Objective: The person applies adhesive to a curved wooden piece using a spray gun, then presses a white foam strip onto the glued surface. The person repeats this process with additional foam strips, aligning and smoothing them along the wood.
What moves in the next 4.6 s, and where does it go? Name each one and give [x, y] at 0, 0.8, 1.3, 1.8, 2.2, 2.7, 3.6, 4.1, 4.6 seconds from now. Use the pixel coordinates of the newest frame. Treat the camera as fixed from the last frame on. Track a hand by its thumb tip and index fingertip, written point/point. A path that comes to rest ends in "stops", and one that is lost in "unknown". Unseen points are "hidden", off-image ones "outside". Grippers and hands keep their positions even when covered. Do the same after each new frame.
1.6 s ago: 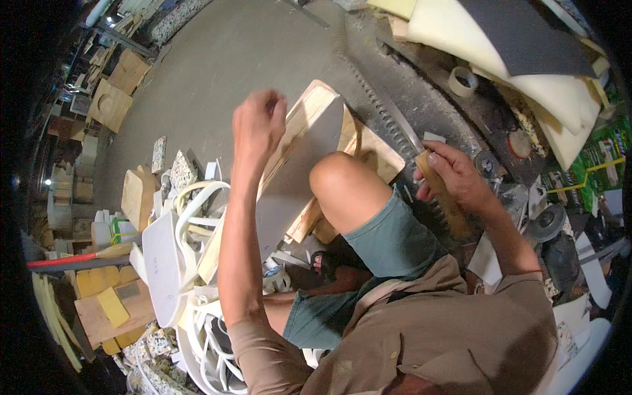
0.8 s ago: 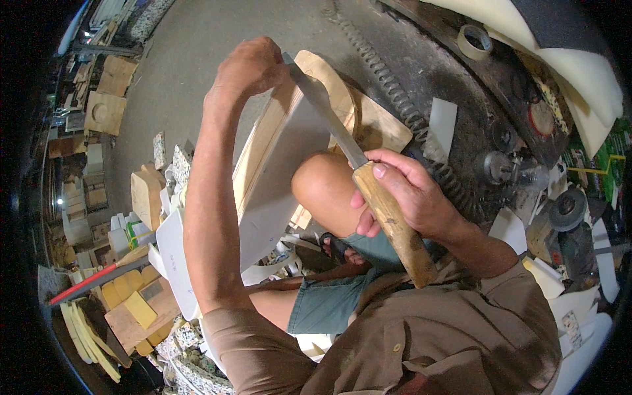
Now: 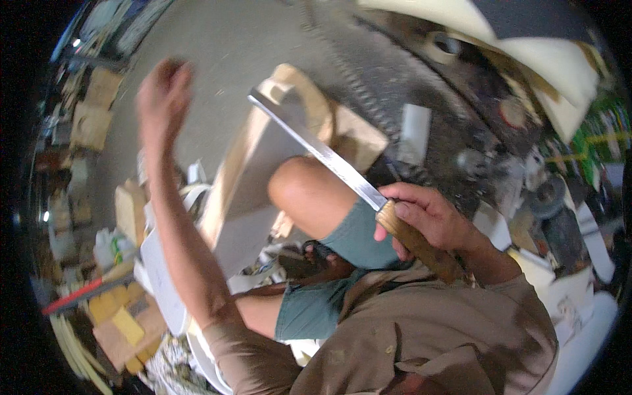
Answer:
long knife with wooden handle: [383, 206] [417, 120] hidden hidden hidden hidden hidden hidden hidden
curved wooden piece with grey face: [247, 178] [229, 203] [240, 205] [236, 207] [216, 239] [201, 242] [214, 138] [260, 143] [260, 146]
left hand: [183, 71]/[180, 70] [300, 112]/[246, 101] [326, 88]/[303, 87] [281, 186]/[255, 185] [294, 209]/[309, 209] [259, 226]/[271, 213] [221, 175]/[180, 181] [261, 174]/[227, 169] [264, 176]/[229, 169]
right hand: [391, 205]/[369, 200] [412, 131]/[422, 121] [312, 52]/[302, 44] [278, 76]/[281, 63] [222, 237]/[193, 199] [211, 211]/[204, 178] [296, 38]/[290, 34] [318, 67]/[308, 62] [308, 75]/[303, 71]

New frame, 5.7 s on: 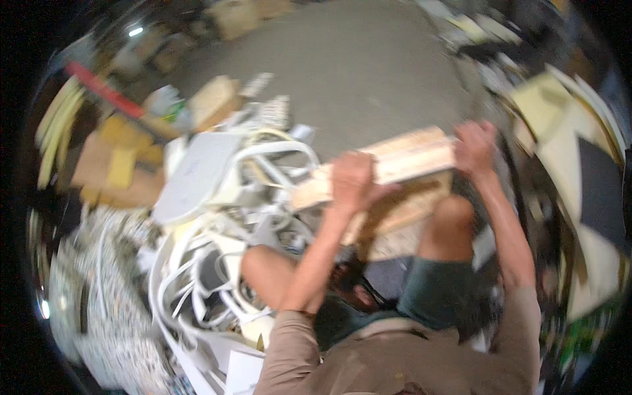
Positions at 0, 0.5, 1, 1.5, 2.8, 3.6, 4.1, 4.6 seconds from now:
curved wooden piece with grey face: [380, 168] [373, 168] [394, 164] [388, 163] [386, 168] [395, 169] stops
metal spray gun with coiled hose: [501, 300] [501, 300] [489, 306] [499, 293] [451, 213] [478, 206] [459, 219] [486, 213]
left hand: [398, 186]/[368, 168] [387, 177]/[370, 153] [362, 178]/[344, 162] [359, 178]/[339, 167] [350, 192]/[349, 171] [348, 195]/[347, 168] [345, 192]/[346, 166] [351, 182]/[353, 150]
right hand: [453, 140]/[456, 132] [481, 282]/[480, 291] [467, 320]/[485, 326] [501, 298]/[505, 305] [464, 200]/[457, 218] [497, 183]/[486, 200] [474, 202]/[468, 223] [507, 190]/[493, 209]

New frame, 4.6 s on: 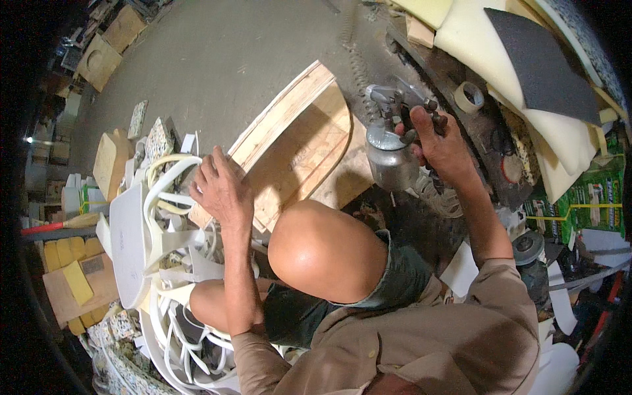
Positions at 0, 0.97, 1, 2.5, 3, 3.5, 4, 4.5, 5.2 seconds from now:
curved wooden piece with grey face: [272, 133] [228, 165] [229, 164] [245, 154] [284, 137] [278, 138] [266, 134] [263, 137] [239, 194]
metal spray gun with coiled hose: [397, 138] [345, 158] [344, 158] [405, 148] [473, 188] [460, 189] [454, 202] stops
left hand: [237, 177]/[217, 149] [217, 227]/[193, 216] [218, 228]/[194, 217] [225, 220]/[196, 206] [250, 161]/[228, 155] [243, 159]/[218, 146] [218, 153]/[195, 129] [219, 174]/[189, 149] [214, 318]/[202, 323]
right hand: [409, 104]/[403, 131] [368, 88]/[349, 106] [368, 81]/[348, 112] [440, 90]/[418, 125] [476, 197]/[478, 185] [454, 201]/[463, 192] [448, 217]/[460, 213] [465, 223]/[468, 225] [452, 213]/[457, 216]

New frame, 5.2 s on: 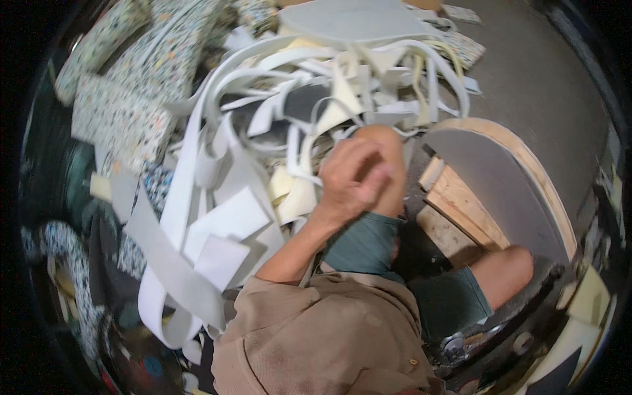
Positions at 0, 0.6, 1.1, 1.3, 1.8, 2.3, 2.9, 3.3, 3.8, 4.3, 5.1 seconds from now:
long white foam strip: [181, 193] [181, 193] [181, 193] [181, 193] [149, 231] [160, 236] [195, 151] [133, 72] hidden hidden [425, 3]
thin curved grey foam offcut: [173, 267] [173, 267] [191, 263] [196, 265] [162, 295] [162, 319] [162, 319] hidden hidden hidden hidden
left hand: [391, 170]/[378, 150] [178, 227]/[149, 228] [181, 250]/[149, 254] [190, 249]/[155, 251] [85, 256]/[81, 258] [290, 246]/[286, 235] [153, 161]/[150, 145] unknown
right hand: [432, 347]/[429, 351] [523, 201]/[522, 193] [432, 173]/[429, 165] [424, 172]/[420, 163] [440, 159]/[436, 155] [436, 173]/[433, 168] [324, 247]/[328, 202] [222, 275]/[244, 157] unknown

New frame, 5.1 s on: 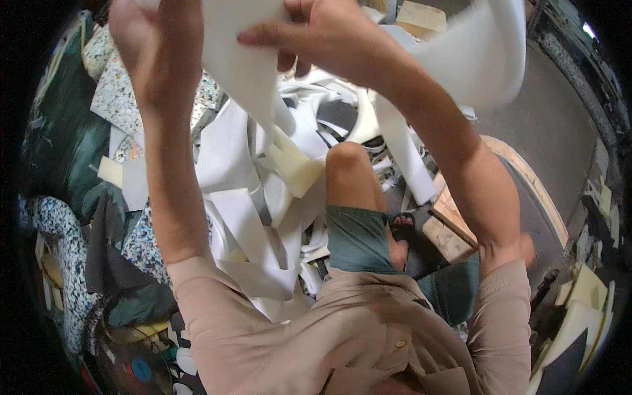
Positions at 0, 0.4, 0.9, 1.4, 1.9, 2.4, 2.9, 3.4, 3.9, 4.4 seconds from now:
long white foam strip: [464, 49] [585, 140] [594, 308] hidden [568, 349] hidden hidden hidden hidden hidden
left hand: outside [312, 175]/[306, 153] [348, 95]/[363, 99] [517, 183]/[524, 213] [530, 253]/[530, 254] [568, 203]/[566, 198] [559, 197]/[558, 192] [555, 198]/[554, 194] stops

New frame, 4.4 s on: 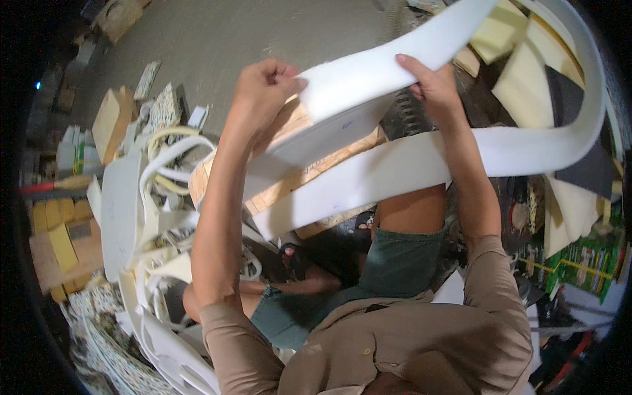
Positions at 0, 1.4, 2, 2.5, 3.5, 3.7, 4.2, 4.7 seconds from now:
curved wooden piece with grey face: [296, 143] [296, 143] [296, 143] [296, 143] [296, 143] [297, 141] [292, 112] [234, 137]
long white foam strip: [588, 79] [587, 129] [590, 121] [591, 71] [585, 103] [582, 94] [599, 72] hidden
left hand: [302, 82]/[296, 78] [294, 84]/[289, 81] [389, 125]/[368, 61] [400, 111]/[393, 46] [315, 138]/[290, 80] [298, 143]/[281, 118] [256, 141]/[216, 121] [206, 231]/[176, 208]
right hand: [400, 56]/[403, 60] [398, 56]/[397, 60] [402, 55]/[401, 62] [403, 62]/[402, 65] [454, 33]/[444, 35] [452, 31]/[449, 32] unknown

